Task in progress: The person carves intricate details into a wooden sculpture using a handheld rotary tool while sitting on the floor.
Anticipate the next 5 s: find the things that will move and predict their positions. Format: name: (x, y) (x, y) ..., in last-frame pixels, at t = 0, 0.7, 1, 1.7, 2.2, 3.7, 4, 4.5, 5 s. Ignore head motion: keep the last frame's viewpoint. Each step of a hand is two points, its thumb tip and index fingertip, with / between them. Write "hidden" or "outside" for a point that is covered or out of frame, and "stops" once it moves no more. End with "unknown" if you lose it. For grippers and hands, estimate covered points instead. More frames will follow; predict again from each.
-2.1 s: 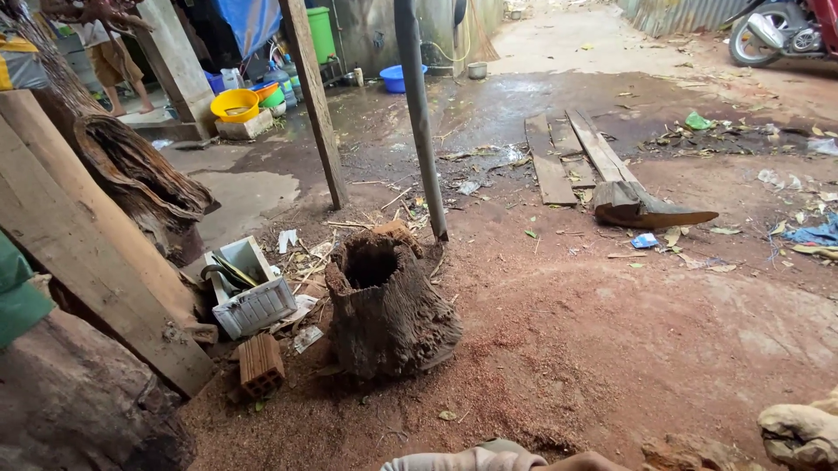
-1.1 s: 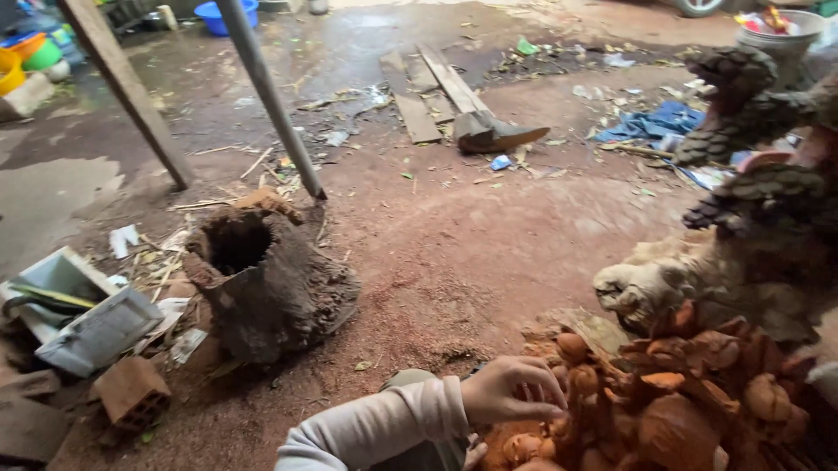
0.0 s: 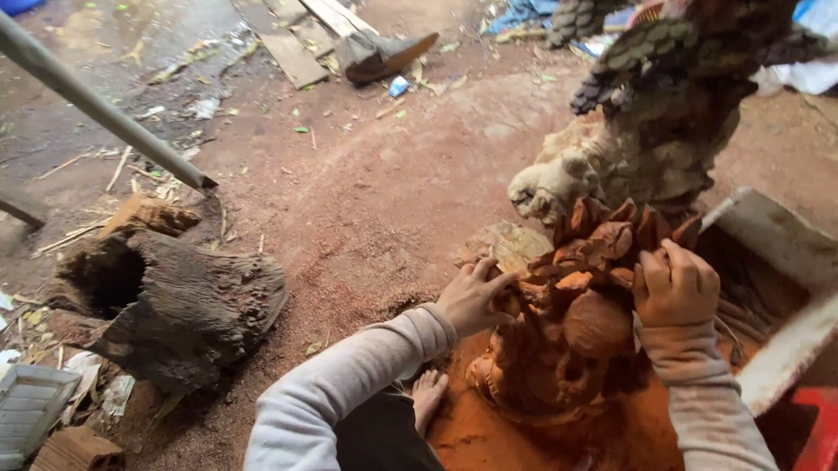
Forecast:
reddish carved wooden sculpture: (583, 321) (602, 328) (607, 328) (611, 337) (611, 350) (613, 340) (618, 345) (607, 351) (593, 349)
black sandal: hidden (428, 297) (415, 306) (397, 320) (300, 369) stops
small pale wood stump block: (504, 251) (504, 251) (504, 251) (504, 251) (504, 251) (471, 279) (456, 269) (479, 304) (465, 302)
left hand: (509, 320)/(519, 270) (508, 328)/(512, 295) (498, 281)/(495, 241) (405, 338)/(408, 332) (390, 312)/(387, 302) (488, 273)/(447, 253) (461, 288)/(415, 272) (472, 318)/(508, 285) (489, 335)/(516, 295)
right hand: (641, 256)/(643, 251) (658, 274)/(663, 262) (657, 283)/(664, 273) (661, 303)/(667, 288) (661, 314)/(669, 299) (655, 326)/(649, 324) (669, 306)/(672, 292) (653, 311)/(659, 297) (640, 314)/(647, 297)

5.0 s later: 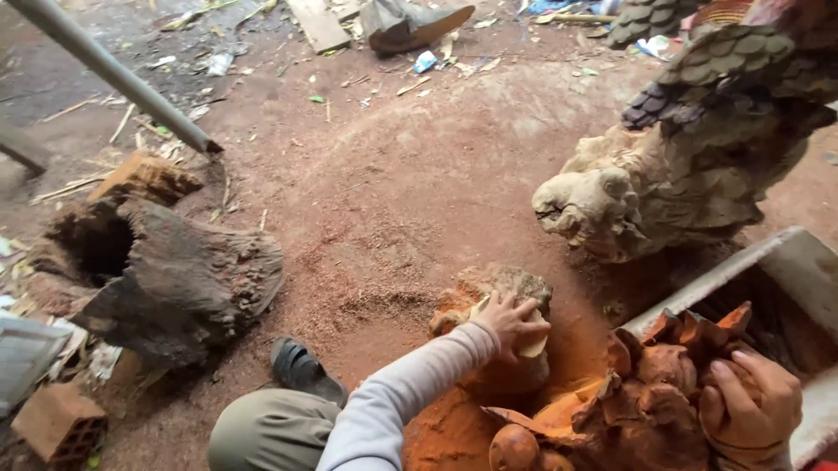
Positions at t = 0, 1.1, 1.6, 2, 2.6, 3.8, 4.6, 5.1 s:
reddish carved wooden sculpture: (642, 408) hidden hidden (646, 379) (608, 366) (510, 329) (510, 351) (489, 353)
small pale wood stump block: (498, 327) (434, 309) (454, 303) (442, 304) (433, 263) stops
white foam box of chisels: (759, 294) (759, 294) (759, 294) (759, 294) (759, 294) (759, 294) (790, 341) (802, 348)
left hand: (518, 361)/(553, 323) (447, 280)/(413, 258) (445, 276)/(426, 255) (424, 279)/(411, 262) (547, 342)/(558, 303) (455, 325)/(453, 332) (430, 353)/(437, 359) (406, 348)/(417, 354)

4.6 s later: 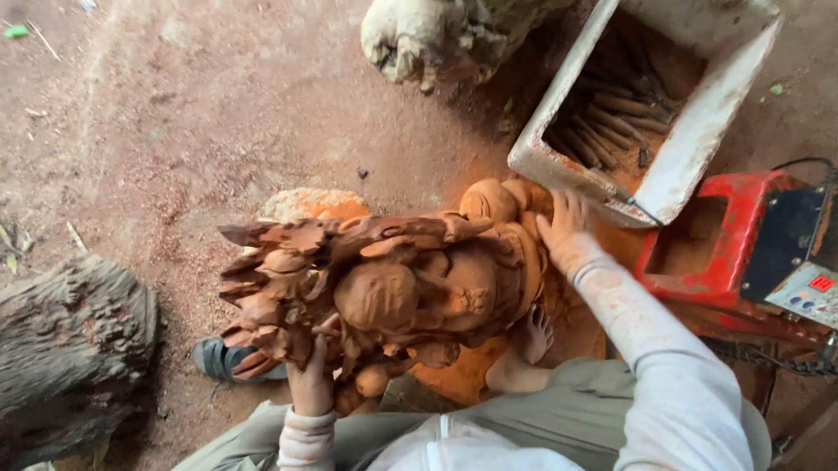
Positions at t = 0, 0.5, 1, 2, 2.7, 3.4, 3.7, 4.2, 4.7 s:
reddish carved wooden sculpture: (399, 281) (389, 281) (391, 284) (412, 249) (424, 254) (417, 227) stops
white foam box of chisels: (644, 107) (657, 97) (650, 77) stops
left hand: (320, 341)/(332, 339) (299, 344)/(315, 338) (300, 348)/(313, 340) (343, 315)/(351, 310) (344, 307)/(345, 313) (365, 337)/(327, 326) (414, 326)/(387, 298) (438, 324)/(419, 298) (443, 332)/(429, 305)
right hand: (540, 217)/(554, 188) (600, 155)/(618, 137) (522, 213)/(520, 224) (531, 161)/(545, 177) (545, 174)/(559, 190) (572, 192)/(573, 209) (828, 210)/(827, 198) outside outside

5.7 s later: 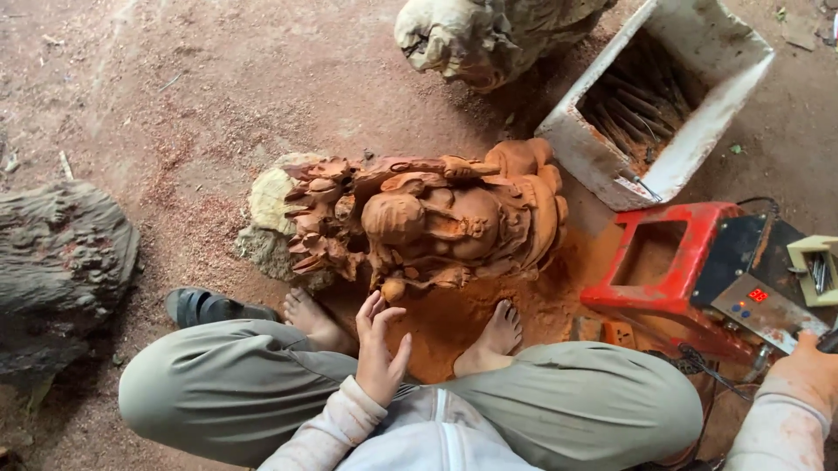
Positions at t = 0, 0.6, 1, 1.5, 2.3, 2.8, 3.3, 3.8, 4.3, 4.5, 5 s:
black handheld rotary tool: (829, 340) outside outside (641, 261) (436, 240) (429, 219) stops
left hand: (408, 338)/(404, 312) (410, 340)/(406, 316) (414, 342)/(410, 317) (511, 348)/(515, 306) (449, 258)/(457, 250) (449, 239)/(450, 221) (448, 228)/(445, 213) (437, 216)/(436, 211) stops
right hand: (818, 328)/(821, 351) (826, 343)/outside (830, 337)/outside (617, 276)/(641, 256) (436, 209)/(439, 231) (431, 195)/(426, 210) (438, 197)/(433, 208) (435, 208)/(430, 215) (435, 205)/(435, 212) (431, 189)/(436, 206) (434, 202)/(432, 209)

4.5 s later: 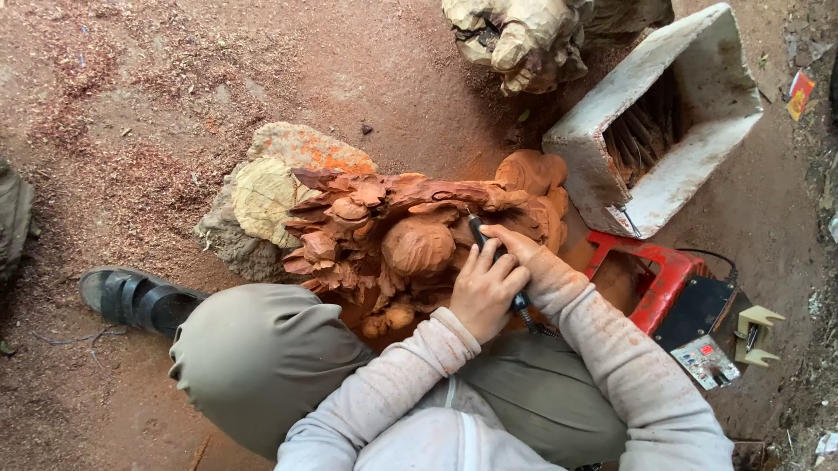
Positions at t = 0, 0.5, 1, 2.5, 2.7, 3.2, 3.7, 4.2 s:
left hand: (518, 280)/(522, 272) (519, 279)/(523, 272) (520, 276)/(522, 272) (518, 274)/(520, 270) (518, 272)/(518, 266) (519, 273)/(520, 264) (518, 269)/(519, 266) (521, 257)/(523, 264)
right hand: (480, 221)/(481, 240) (483, 238)/(472, 240) (482, 231)/(476, 245) (479, 221)/(478, 239) (491, 223)/(477, 226) (492, 217)/(483, 229) (474, 209)/(482, 232) (478, 211)/(485, 232)

